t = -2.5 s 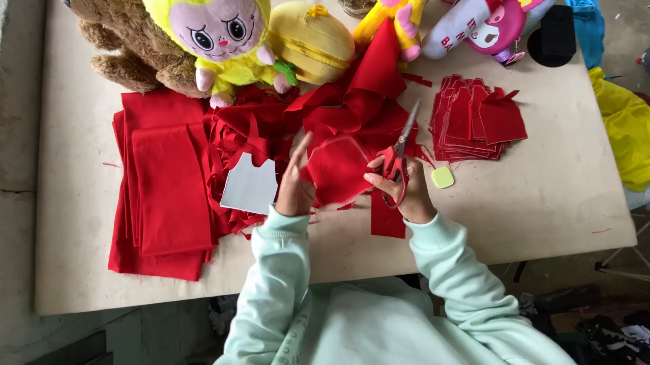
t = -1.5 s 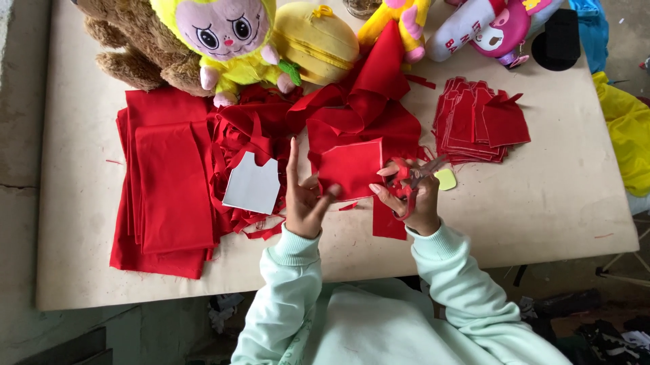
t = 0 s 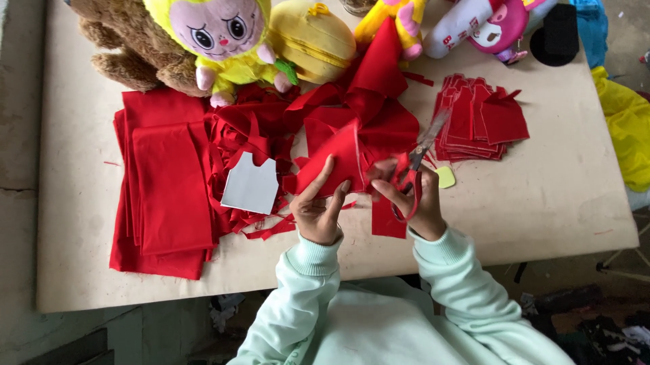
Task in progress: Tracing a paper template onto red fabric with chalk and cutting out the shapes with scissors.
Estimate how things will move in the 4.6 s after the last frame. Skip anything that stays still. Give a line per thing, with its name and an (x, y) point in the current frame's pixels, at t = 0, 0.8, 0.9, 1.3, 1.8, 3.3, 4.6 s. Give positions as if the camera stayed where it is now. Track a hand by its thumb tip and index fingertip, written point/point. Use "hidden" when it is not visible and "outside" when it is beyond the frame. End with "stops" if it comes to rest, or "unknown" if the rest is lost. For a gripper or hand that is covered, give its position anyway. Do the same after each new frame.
red-handled scissors: (414, 165) (371, 203) (371, 204) (370, 204) (369, 201) (370, 196) (372, 192)
chalk-outlined red fabric piece: (333, 162) (319, 151) (319, 152) (317, 153) (317, 152) (323, 153) (329, 154)
left hand: (354, 186)/(332, 161) (346, 173)/(308, 147) (346, 173)/(308, 148) (345, 174)/(308, 149) (343, 173)/(304, 148) (351, 174)/(316, 148) (357, 176)/(325, 150)
right hand: (374, 180)/(376, 164) (375, 235)/(352, 219) (374, 233)/(352, 221) (372, 231)/(354, 224) (370, 229)/(361, 229) (369, 221)/(366, 226) (368, 215)/(370, 227)

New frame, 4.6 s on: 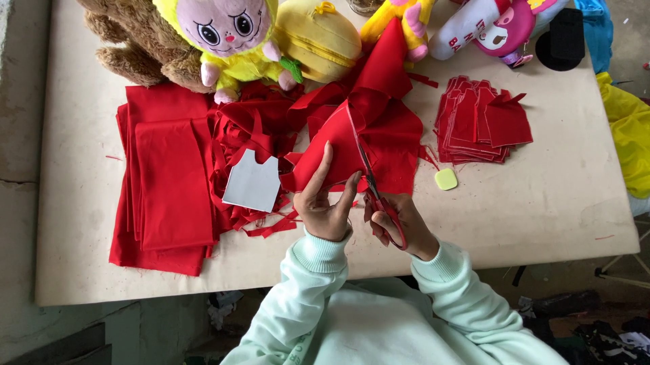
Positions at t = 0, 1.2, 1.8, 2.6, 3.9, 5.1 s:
red-handled scissors: (374, 191) (376, 190) (378, 188) (381, 186) (402, 173) (401, 165)
chalk-outlined red fabric piece: (331, 152) (334, 152) (337, 152) (337, 152) (347, 163) (344, 184)
left hand: (359, 175)/(328, 148) (357, 173)/(332, 149) (361, 177)/(336, 151) (363, 178)/(337, 153) (363, 195)/(346, 167) (348, 199)/(357, 190)
right hand: (370, 214)/(371, 226) (373, 213)/(374, 230) (378, 214)/(368, 225) (377, 207)/(371, 221) (391, 191)/(371, 192) (367, 183)/(374, 170)

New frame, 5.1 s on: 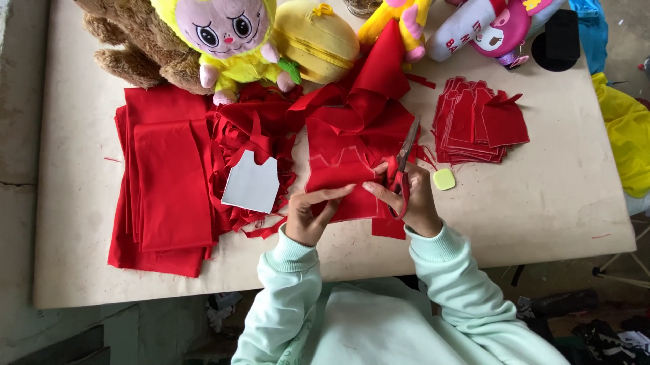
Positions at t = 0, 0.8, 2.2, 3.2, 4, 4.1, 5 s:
red-handled scissors: (400, 165) (401, 172) (387, 196) stops
chalk-outlined red fabric piece: (343, 185) (335, 162) (328, 152) stops
left hand: (347, 200)/(356, 190) (353, 180)/(347, 154) (355, 175)/(334, 145) (352, 170)/(329, 140) (355, 172)/(333, 140) stops
right hand: (366, 183)/(373, 171) (372, 197)/(377, 191) (396, 226)/(372, 220) (387, 224)/(384, 227) (398, 226)/(381, 224) (401, 224)/(381, 224) (388, 221)/(385, 225)

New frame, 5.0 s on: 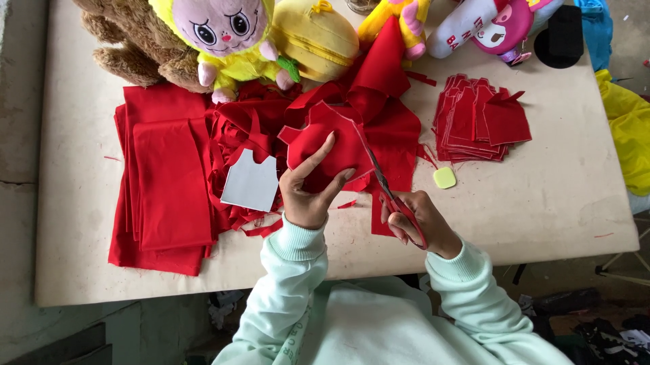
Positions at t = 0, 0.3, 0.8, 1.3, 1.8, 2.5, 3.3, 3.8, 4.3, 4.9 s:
chalk-outlined red fabric piece: (326, 146) (324, 146) (334, 150) (331, 147) (328, 146) (340, 152) (337, 149) (343, 153) stops
left hand: (355, 172)/(332, 138) (354, 170)/(329, 135) (361, 177)/(341, 139) (359, 174)/(336, 137) (356, 172)/(332, 134) (365, 179)/(344, 141) (362, 175)/(338, 134) (369, 181)/(349, 142) (367, 179)/(346, 137) (366, 179)/(345, 137)

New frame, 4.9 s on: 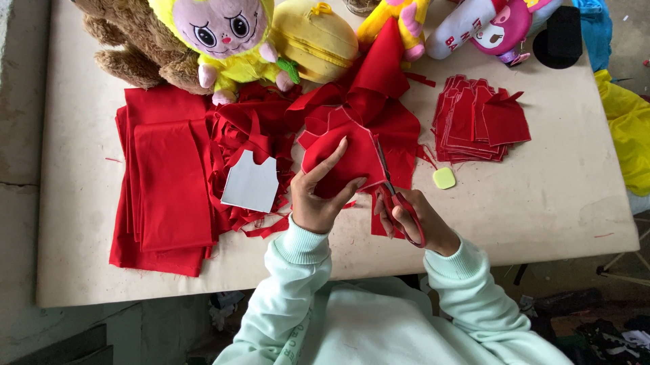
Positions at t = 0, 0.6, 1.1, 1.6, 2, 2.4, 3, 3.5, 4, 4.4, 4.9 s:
red-handled scissors: (389, 185) (392, 185) (391, 183) (392, 183) (393, 183) (392, 183) (394, 182) (395, 175) (419, 161) (404, 175) (545, 97)
chalk-outlined red fabric piece: (341, 153) (344, 154) (341, 152) (347, 159) (347, 158) (346, 156) (350, 163) (347, 161) (355, 184) (363, 206) (494, 120)
left hand: (365, 179)/(343, 138) (367, 182)/(345, 139) (365, 180)/(343, 139) (371, 186)/(354, 144) (370, 185)/(354, 143) (369, 183)/(351, 141) (374, 194)/(360, 153) (372, 191)/(359, 149) (361, 203)/(371, 182) (347, 218)/(337, 181) (305, 233)/(302, 212)
right hand: (391, 210)/(381, 225) (393, 207)/(382, 219) (386, 203)/(390, 226) (395, 203)/(383, 221) (393, 202)/(384, 217) (386, 201)/(389, 221) (396, 199)/(384, 221) (390, 193)/(391, 218) (393, 184)/(388, 182) (376, 198)/(380, 183) (516, 116)/(523, 106)

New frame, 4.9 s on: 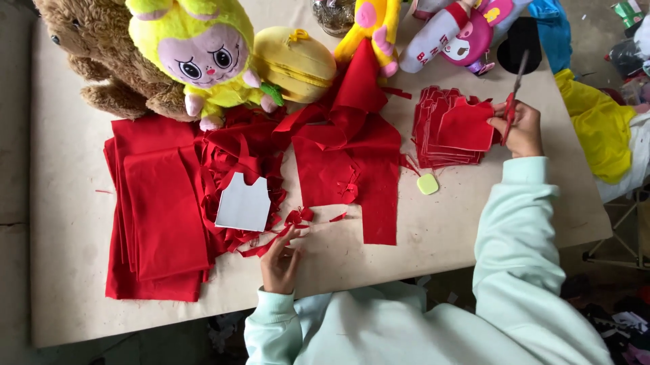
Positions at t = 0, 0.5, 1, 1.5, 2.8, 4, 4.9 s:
red-handled scissors: (511, 101) (515, 108) (513, 111) (468, 136) (459, 161) stops
white paper template: (244, 205) (244, 205) (244, 205) (244, 205) (237, 199) (312, 207) (381, 166)
large partly cut red fabric: (348, 148) (348, 148) (348, 148) (348, 148) (348, 148) (325, 163) (334, 160)
small bunch of red fabric trimmings: (348, 187) (348, 187) (339, 198) hidden hidden hidden hidden
left hand: (299, 248)/(294, 227) (338, 219)/(336, 199) (348, 209)/(352, 202) (275, 193)/(274, 187) (256, 200)/(230, 183) (303, 218)/(294, 213) (339, 178)/(333, 155)
right hand: (487, 120)/(492, 110) (490, 108)/(503, 103) (487, 110)/(500, 108) (445, 149)/(475, 146) (380, 195)/(381, 172) (356, 238)/(353, 223) (392, 153)/(393, 149)

